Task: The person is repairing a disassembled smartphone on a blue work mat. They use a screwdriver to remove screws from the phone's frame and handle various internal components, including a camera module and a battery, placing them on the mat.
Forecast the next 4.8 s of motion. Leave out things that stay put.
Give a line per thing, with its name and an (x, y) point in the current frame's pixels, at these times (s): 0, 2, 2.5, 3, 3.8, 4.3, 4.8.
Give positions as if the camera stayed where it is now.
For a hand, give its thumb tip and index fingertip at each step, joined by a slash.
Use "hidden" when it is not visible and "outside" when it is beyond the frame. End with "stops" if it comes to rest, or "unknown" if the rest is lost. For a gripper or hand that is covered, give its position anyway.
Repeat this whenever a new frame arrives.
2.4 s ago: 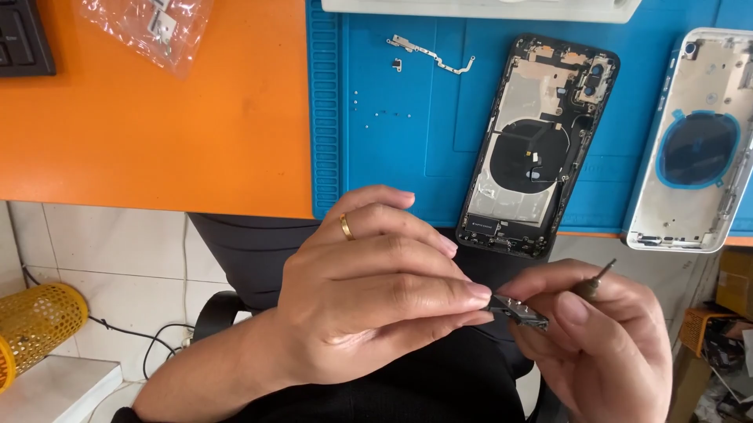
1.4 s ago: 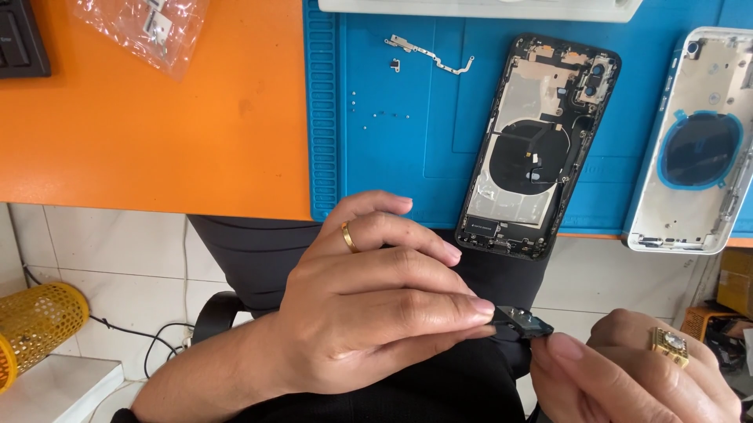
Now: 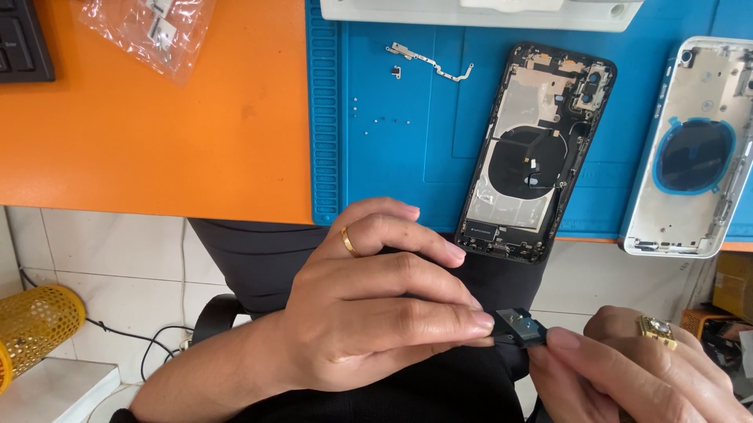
black and silver speaker module: (518, 328) (288, 64) stops
olive and yellow screwdriver: hidden hidden (684, 336) (662, 314) (555, 309) (568, 302) (563, 297)
left hand: (484, 332)/(483, 323) (265, 99)/(266, 88) (517, 255)/(502, 210) (515, 245)/(506, 191) (509, 251)/(500, 199) (500, 252)/(483, 226) (486, 266)/(481, 236)

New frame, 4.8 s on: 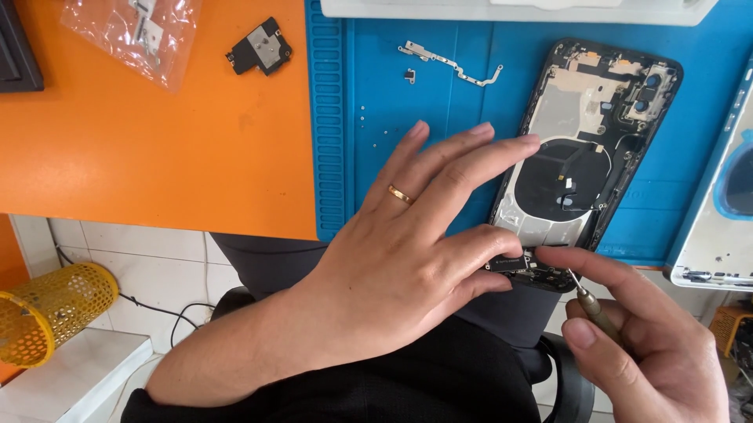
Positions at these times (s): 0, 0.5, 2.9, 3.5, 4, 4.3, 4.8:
black rectangular vibration motor: (506, 264) hidden (189, 160) stops
olive and yellow screwdriver: (600, 320) (646, 329) (603, 338) outside hidden hidden hidden
left hand: (509, 284)/(505, 251) (520, 221)/(515, 216) (485, 282)/(475, 218) (459, 299)/(456, 238) (457, 301)/(463, 246) (456, 306)/(465, 254) (441, 317)/(444, 261)
right hand: (562, 310)/(542, 252) (599, 323)/(580, 250) (653, 346)/(581, 316) (726, 375)/outside outside outside outside

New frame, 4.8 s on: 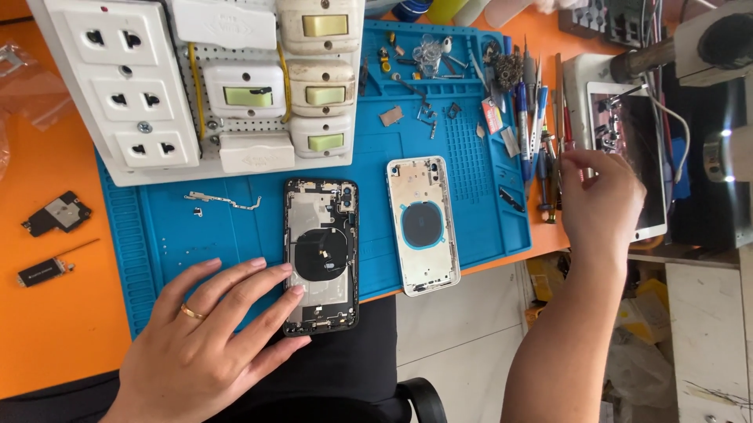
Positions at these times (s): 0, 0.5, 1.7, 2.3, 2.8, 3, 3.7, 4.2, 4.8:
silver screwdriver: (560, 165) (617, 155) (396, 359) (368, 376) (372, 371) (363, 342) (356, 327) (362, 328) (375, 354)
left hand: (308, 338)/(297, 291) (293, 359)/(288, 307) (322, 338)/(309, 288) (305, 325)/(307, 290) (304, 347)/(301, 310) (307, 345)/(298, 306) (307, 341)/(300, 303) (298, 324)/(303, 307) (308, 320)/(312, 301)
right hand: (574, 165)/(564, 157) (609, 171)/(611, 169) (379, 356)/(401, 334) (338, 371)/(360, 355) (336, 370)/(344, 336) (348, 370)/(381, 342) (372, 381)/(371, 332) (358, 355)/(379, 335) outside/(321, 350)

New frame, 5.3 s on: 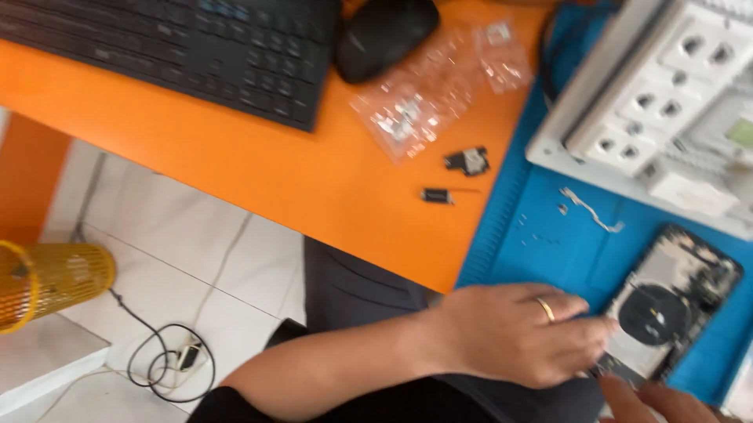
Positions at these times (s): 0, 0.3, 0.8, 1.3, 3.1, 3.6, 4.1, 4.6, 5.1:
silver screwdriver: outside outside outside (616, 405) hidden outside outside outside outside
left hand: (596, 357)/(600, 334) (585, 369)/(620, 343) (511, 309)/(515, 266) (495, 290)/(501, 260) (481, 283)/(486, 253) (492, 305)/(500, 273) (469, 305)/(455, 263) (450, 308)/(448, 264) (418, 302)/(407, 265)

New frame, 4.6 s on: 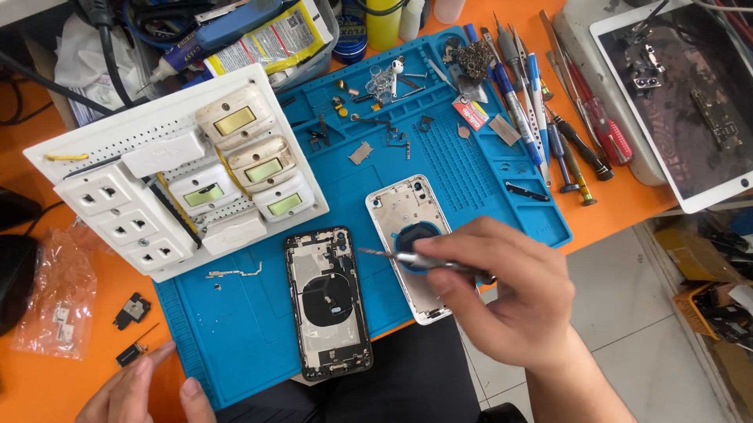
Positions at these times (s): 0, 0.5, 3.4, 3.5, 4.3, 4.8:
silver screwdriver: (426, 262) (508, 204) hidden hidden (474, 232) (684, 78)
left hand: (188, 374)/(143, 351) (188, 385)/(154, 369) outside/(157, 402) outside/(158, 398) outside/(169, 403) outside/(218, 404)
right hand: (432, 270)/(424, 247) (523, 213)/(515, 200) (513, 257)/(526, 250) (522, 266)/(526, 256) (482, 249)/(484, 231) (689, 80)/(679, 71)

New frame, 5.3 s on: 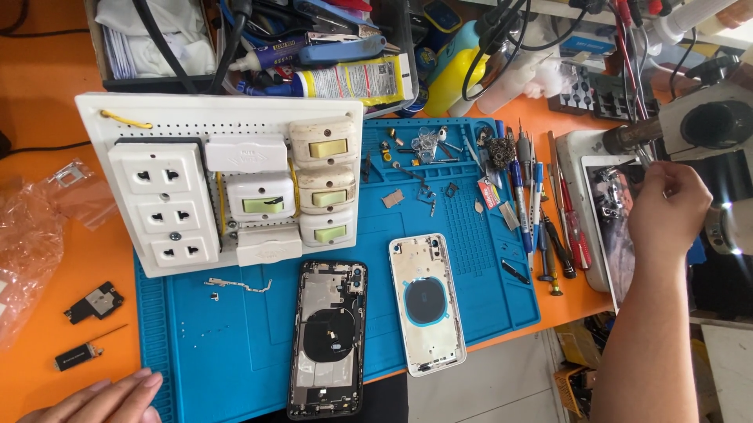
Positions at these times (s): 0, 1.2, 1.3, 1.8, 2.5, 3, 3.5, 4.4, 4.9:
silver screwdriver: (647, 162) (647, 170) (647, 170) (642, 165) (640, 165) (625, 171) (432, 413) outside outside
left hand: (155, 417)/(154, 385) (138, 407)/(143, 381) (139, 406)/(144, 381) (137, 405)/(144, 377) (137, 403)/(144, 373) (142, 398)/(147, 373) (129, 407)/(149, 365) (245, 411)/(231, 380) (257, 393)/(244, 391)
right hand: (660, 171)/(648, 168) (661, 186)/(651, 177) (661, 187)/(651, 179) (656, 184)/(645, 174) (648, 174)/(641, 165) (637, 173)/(625, 162) outside outside outside

